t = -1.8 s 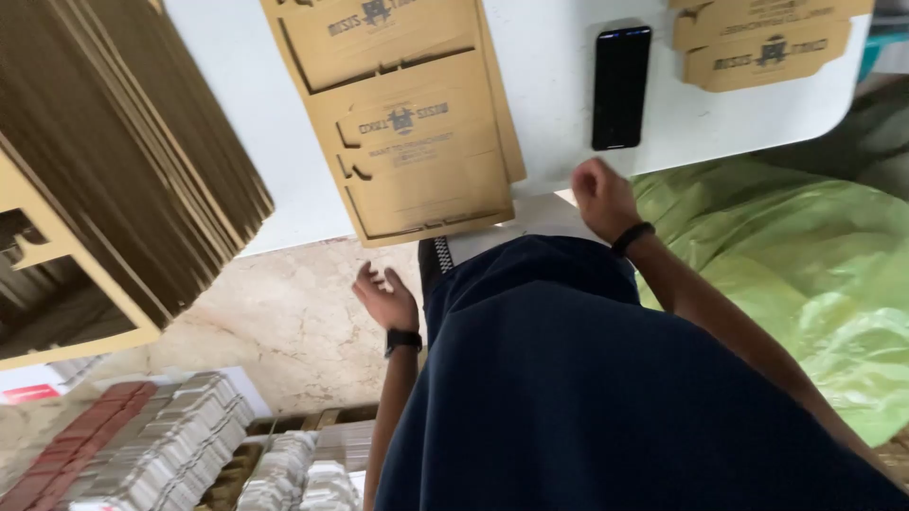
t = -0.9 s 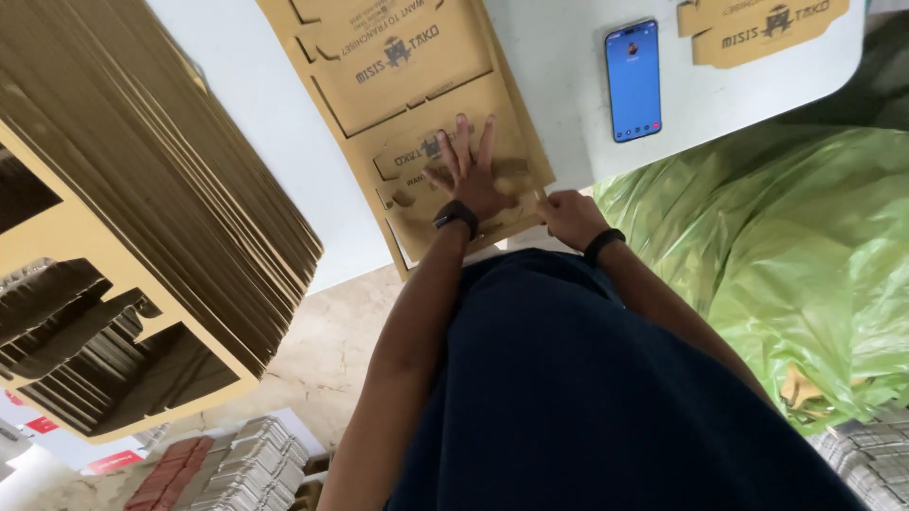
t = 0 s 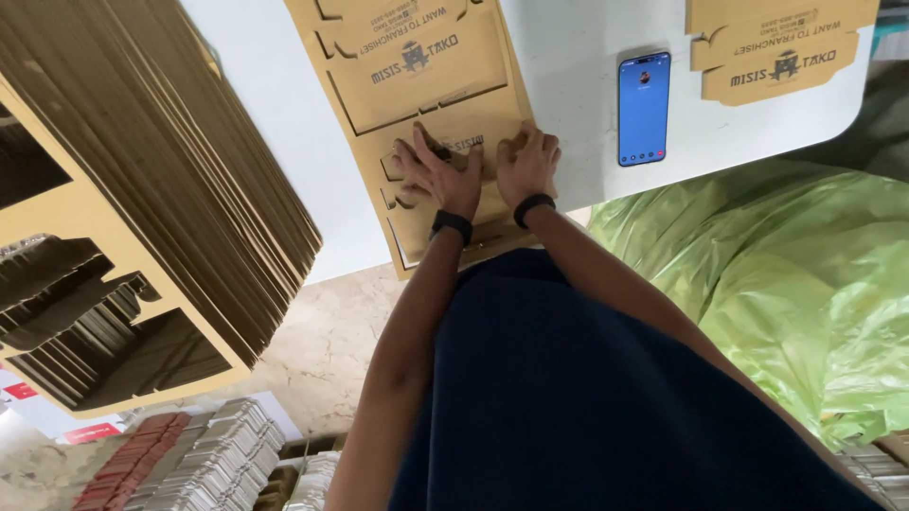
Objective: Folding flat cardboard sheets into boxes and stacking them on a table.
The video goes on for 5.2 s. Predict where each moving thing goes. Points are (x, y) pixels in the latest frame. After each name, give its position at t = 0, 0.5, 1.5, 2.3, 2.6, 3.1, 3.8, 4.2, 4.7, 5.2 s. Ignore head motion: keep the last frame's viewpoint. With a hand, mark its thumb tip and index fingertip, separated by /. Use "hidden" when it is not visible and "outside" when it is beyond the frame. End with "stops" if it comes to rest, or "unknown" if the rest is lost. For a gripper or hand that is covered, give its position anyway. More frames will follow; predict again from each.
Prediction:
left hand: (475, 149)/(412, 126) (479, 144)/(412, 126) (492, 142)/(412, 124) (494, 133)/(391, 130) (493, 133)/(392, 133) (484, 140)/(390, 132) (504, 158)/(407, 127) (505, 152)/(407, 127) (493, 146)/(407, 124) (479, 153)/(406, 116)
right hand: (504, 149)/(523, 129) (502, 131)/(526, 132) (503, 125)/(521, 118) (501, 133)/(514, 125) (481, 123)/(509, 136) (483, 136)/(515, 138) (521, 170)/(524, 160) (514, 180)/(522, 172) stops

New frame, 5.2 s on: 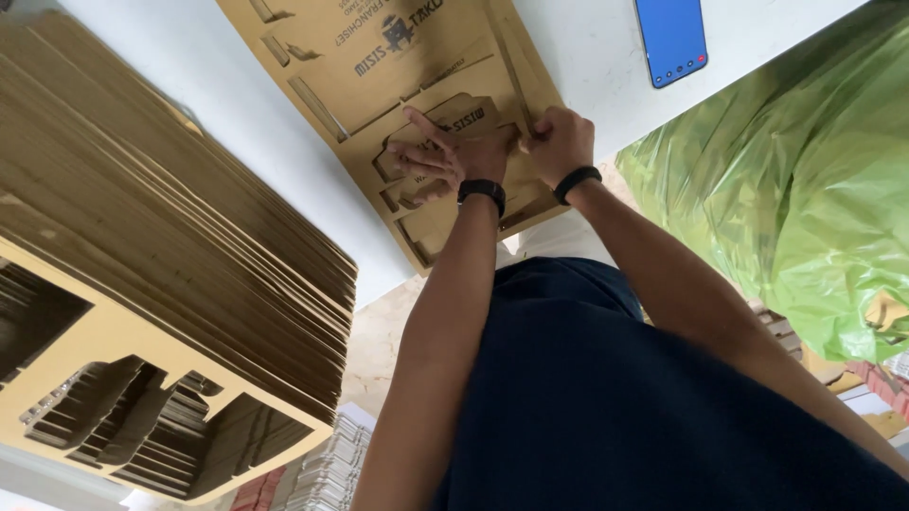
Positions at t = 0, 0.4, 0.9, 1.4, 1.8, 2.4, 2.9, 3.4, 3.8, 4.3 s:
left hand: (487, 125)/(398, 111) (452, 116)/(408, 104) (527, 170)/(447, 109) (525, 157)/(441, 104) (523, 161)/(442, 99) (529, 157)/(476, 101) (517, 171)/(476, 100) (527, 165)/(478, 101) (540, 158)/(463, 87) (539, 159)/(473, 99)
right hand: (530, 144)/(539, 136) (525, 143)/(535, 136) (525, 150)/(541, 138) (521, 117)/(519, 135) (528, 117)/(538, 132) (496, 110)/(525, 99) (506, 95)/(502, 118) (505, 91)/(513, 103) (510, 92)/(523, 103) (506, 88)/(525, 90)

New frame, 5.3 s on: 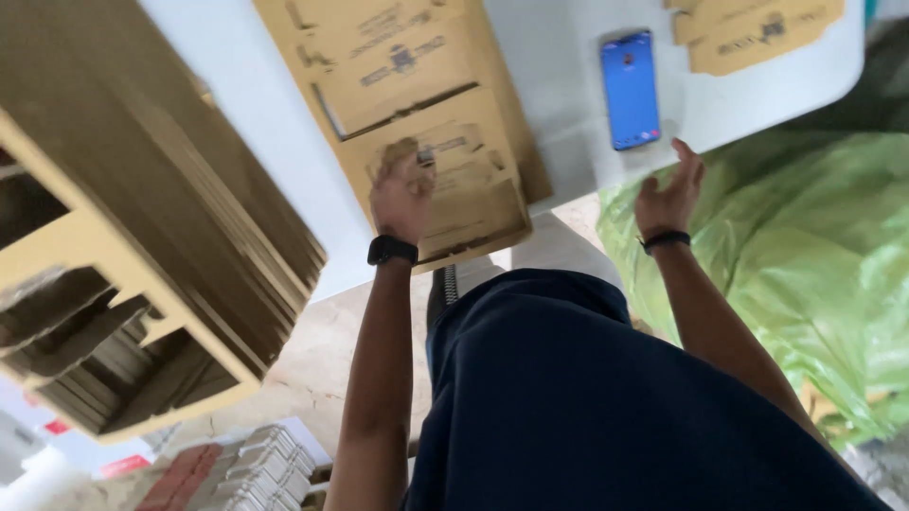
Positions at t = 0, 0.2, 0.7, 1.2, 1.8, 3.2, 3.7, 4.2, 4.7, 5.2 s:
brown cardboard cut-out frames: (413, 122) (416, 119) (416, 114) (412, 119) (411, 134) (472, 183) (447, 130) (454, 107) (477, 98) (306, 149)
left hand: (434, 174)/(420, 151) (380, 160)/(337, 99) (375, 165)/(346, 132) (373, 166)/(348, 138) (363, 186)/(338, 156) (400, 251)/(389, 194) (369, 216)/(317, 173) (375, 207)/(312, 180) (379, 206)/(325, 176) (250, 381)/(76, 391)
right hand: (656, 182)/(676, 139) (638, 181)/(657, 143) (624, 206)/(638, 179) (633, 206)/(643, 184) (431, 213)/(415, 198) (540, 163)/(560, 101) (548, 123)/(548, 53) (569, 92)/(565, 19) (594, 82)/(620, 22) (566, 33)/outside

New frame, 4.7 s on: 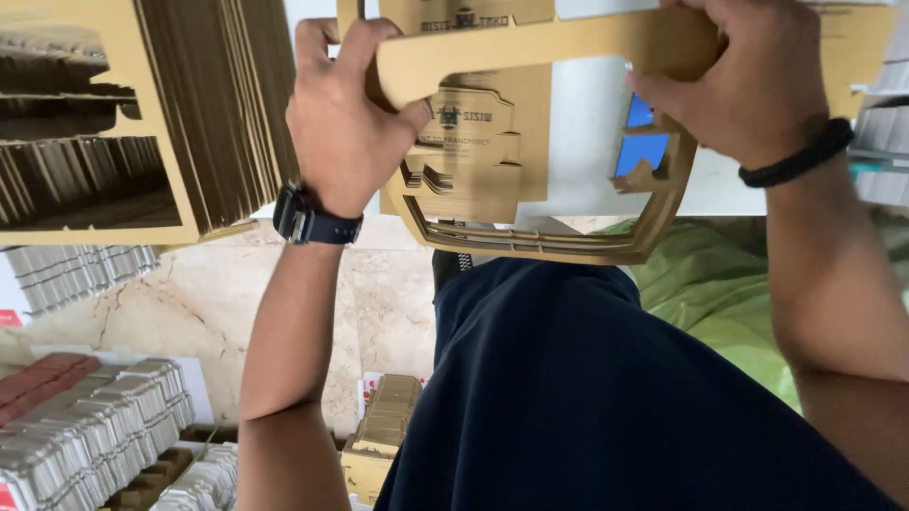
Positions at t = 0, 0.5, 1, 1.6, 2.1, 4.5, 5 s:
brown cardboard cut-out frames: (540, 43) outside outside outside outside outside outside
left hand: (416, 100)/(387, 36) (265, 118)/outside outside outside outside outside unknown
right hand: (638, 75)/(679, 27) outside outside outside outside (548, 279)/(537, 260) (494, 197)/(512, 202)

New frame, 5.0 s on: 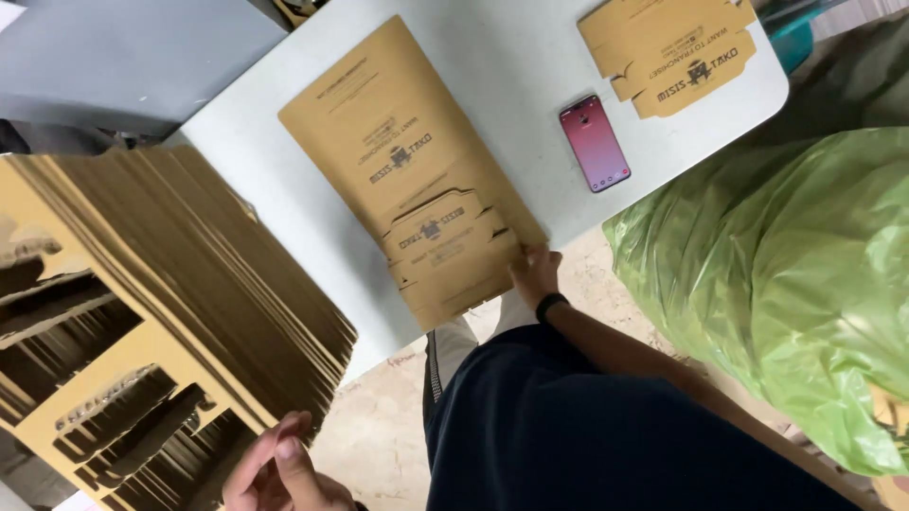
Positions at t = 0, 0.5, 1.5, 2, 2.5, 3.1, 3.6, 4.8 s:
bunch of printed die-cut box blanks: (447, 258) (452, 267) (614, 178) (703, 130) (674, 67) (667, 70) (690, 83) (690, 83)
right hand: (512, 263)/(530, 256) (506, 272)/(531, 272) (637, 334)/(593, 336) (797, 67)/(813, 43) outside outside (609, 187)/(606, 184) (535, 243)/(541, 235)

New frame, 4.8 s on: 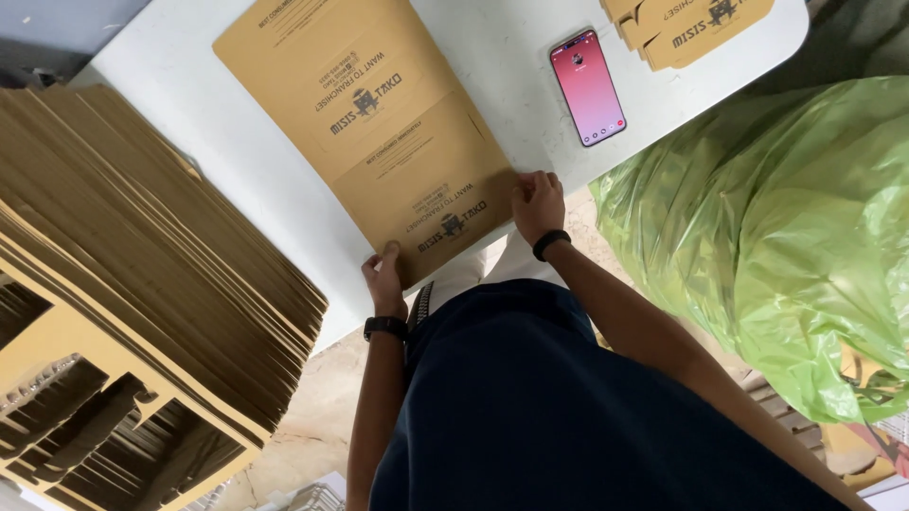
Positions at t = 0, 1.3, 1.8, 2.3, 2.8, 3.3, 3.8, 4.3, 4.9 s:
long printed foil-backed cardboard sheets: (381, 128) (402, 165) (405, 172) (413, 182) (419, 199) (423, 199) (393, 165) (392, 150) (400, 166)
left hand: (397, 240)/(380, 255) (404, 273)/(399, 270) (405, 279)/(403, 276) (407, 288)/(408, 287) (407, 298)/(411, 298) (376, 296)/(361, 286) (372, 228)/(360, 228) (361, 198)/(352, 200) (368, 226)/(368, 224)
right hand: (516, 194)/(522, 184) (561, 233)/(561, 235) (577, 242)/(580, 240) (562, 236)/(562, 230) (520, 228)/(504, 210) (498, 219)/(490, 198) (457, 149)/(473, 143) (442, 125)/(466, 113) (473, 152)/(481, 164)

